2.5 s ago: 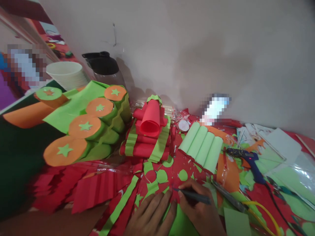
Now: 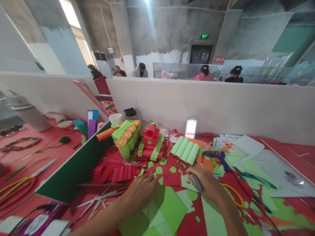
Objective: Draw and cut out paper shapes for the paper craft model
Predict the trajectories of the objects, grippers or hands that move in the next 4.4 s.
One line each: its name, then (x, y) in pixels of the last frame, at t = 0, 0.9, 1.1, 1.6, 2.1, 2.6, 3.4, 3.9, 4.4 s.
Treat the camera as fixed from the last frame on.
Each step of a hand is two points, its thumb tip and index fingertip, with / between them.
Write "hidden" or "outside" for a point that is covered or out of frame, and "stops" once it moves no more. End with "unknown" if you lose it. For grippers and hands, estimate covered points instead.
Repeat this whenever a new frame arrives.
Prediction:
dark gray pen: (196, 181) (288, 226) (273, 231) (230, 227) (220, 232) outside (201, 215) (194, 219) (194, 219)
small red paper piece: hidden (198, 179) (192, 179) (184, 180) (182, 185) (181, 185) (174, 180) (170, 177) (169, 168)
scissors with orange and yellow handles: (230, 195) (230, 195) (230, 195) (230, 195) (230, 195) (230, 195) (230, 195) (216, 188) (216, 186)
right hand: (191, 176)/(185, 175) (205, 172)/(202, 173) (198, 179)/(195, 178) (190, 179)/(185, 176) (186, 183)/(184, 181) (185, 180)/(183, 179) (191, 185)/(189, 178) (224, 202)/(215, 185) (228, 201)/(217, 185)

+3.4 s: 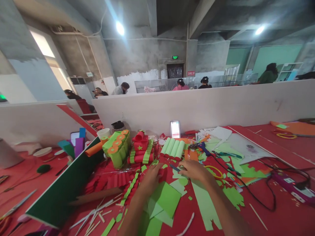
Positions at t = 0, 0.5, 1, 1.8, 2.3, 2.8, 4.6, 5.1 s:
small red paper piece: (166, 173) (162, 170) (159, 162) (152, 157) (152, 155) (157, 150) (156, 152) (156, 153)
scissors with orange and yellow handles: (212, 173) (202, 172) (202, 170) (185, 173) (170, 175) (172, 170) stops
left hand: (159, 176)/(164, 165) (155, 171)/(159, 169) (161, 166)/(160, 162) (157, 158)/(156, 161) (160, 158)/(159, 159) (164, 156)/(161, 159) (162, 156)/(159, 161) (162, 156)/(160, 162)
right hand: (181, 173)/(179, 168) (209, 179)/(200, 168) (211, 176)/(201, 167) unknown

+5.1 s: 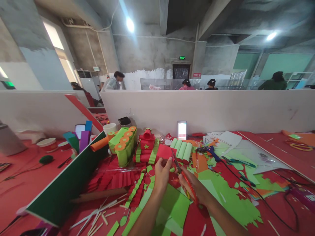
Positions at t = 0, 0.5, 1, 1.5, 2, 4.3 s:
left hand: (172, 158)/(169, 164) (172, 157)/(169, 163) (172, 157)/(170, 161) (173, 158)/(173, 162) (173, 159)/(174, 162) (172, 158)/(170, 157)

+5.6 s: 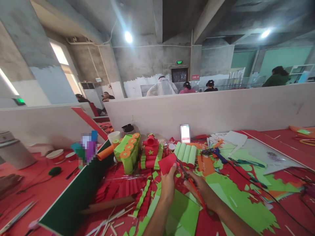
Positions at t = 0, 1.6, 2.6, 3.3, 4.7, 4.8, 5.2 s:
small red paper piece: (168, 163) (168, 163) (169, 157) (171, 154) (175, 156) stops
left hand: (176, 164)/(178, 165) (176, 163)/(178, 169) (175, 161)/(174, 166) (173, 161)/(171, 165) (173, 161)/(172, 158) (173, 161)/(172, 158) (175, 162)/(174, 159)

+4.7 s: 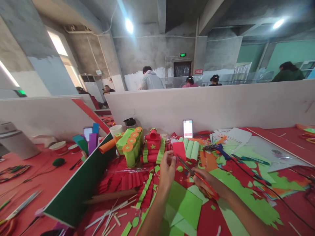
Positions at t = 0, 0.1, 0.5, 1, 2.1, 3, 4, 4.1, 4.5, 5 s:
left hand: (176, 156)/(175, 153) (176, 156)/(175, 153) (178, 157)/(178, 154) (178, 157)/(178, 154) (178, 157)/(178, 154) (178, 157)/(174, 154) (179, 158)/(177, 163) stops

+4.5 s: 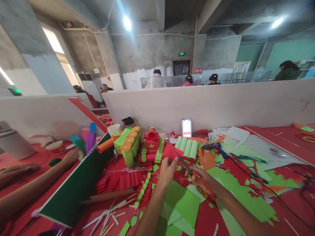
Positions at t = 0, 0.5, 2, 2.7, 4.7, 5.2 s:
small red paper piece: (172, 152) (171, 153) (173, 154) (177, 150) (180, 152) (185, 156)
left hand: (179, 156)/(175, 163) (178, 156)/(175, 162) (178, 158)/(174, 164) (178, 159)/(175, 162) (176, 157)/(172, 156) (179, 159)/(174, 157)

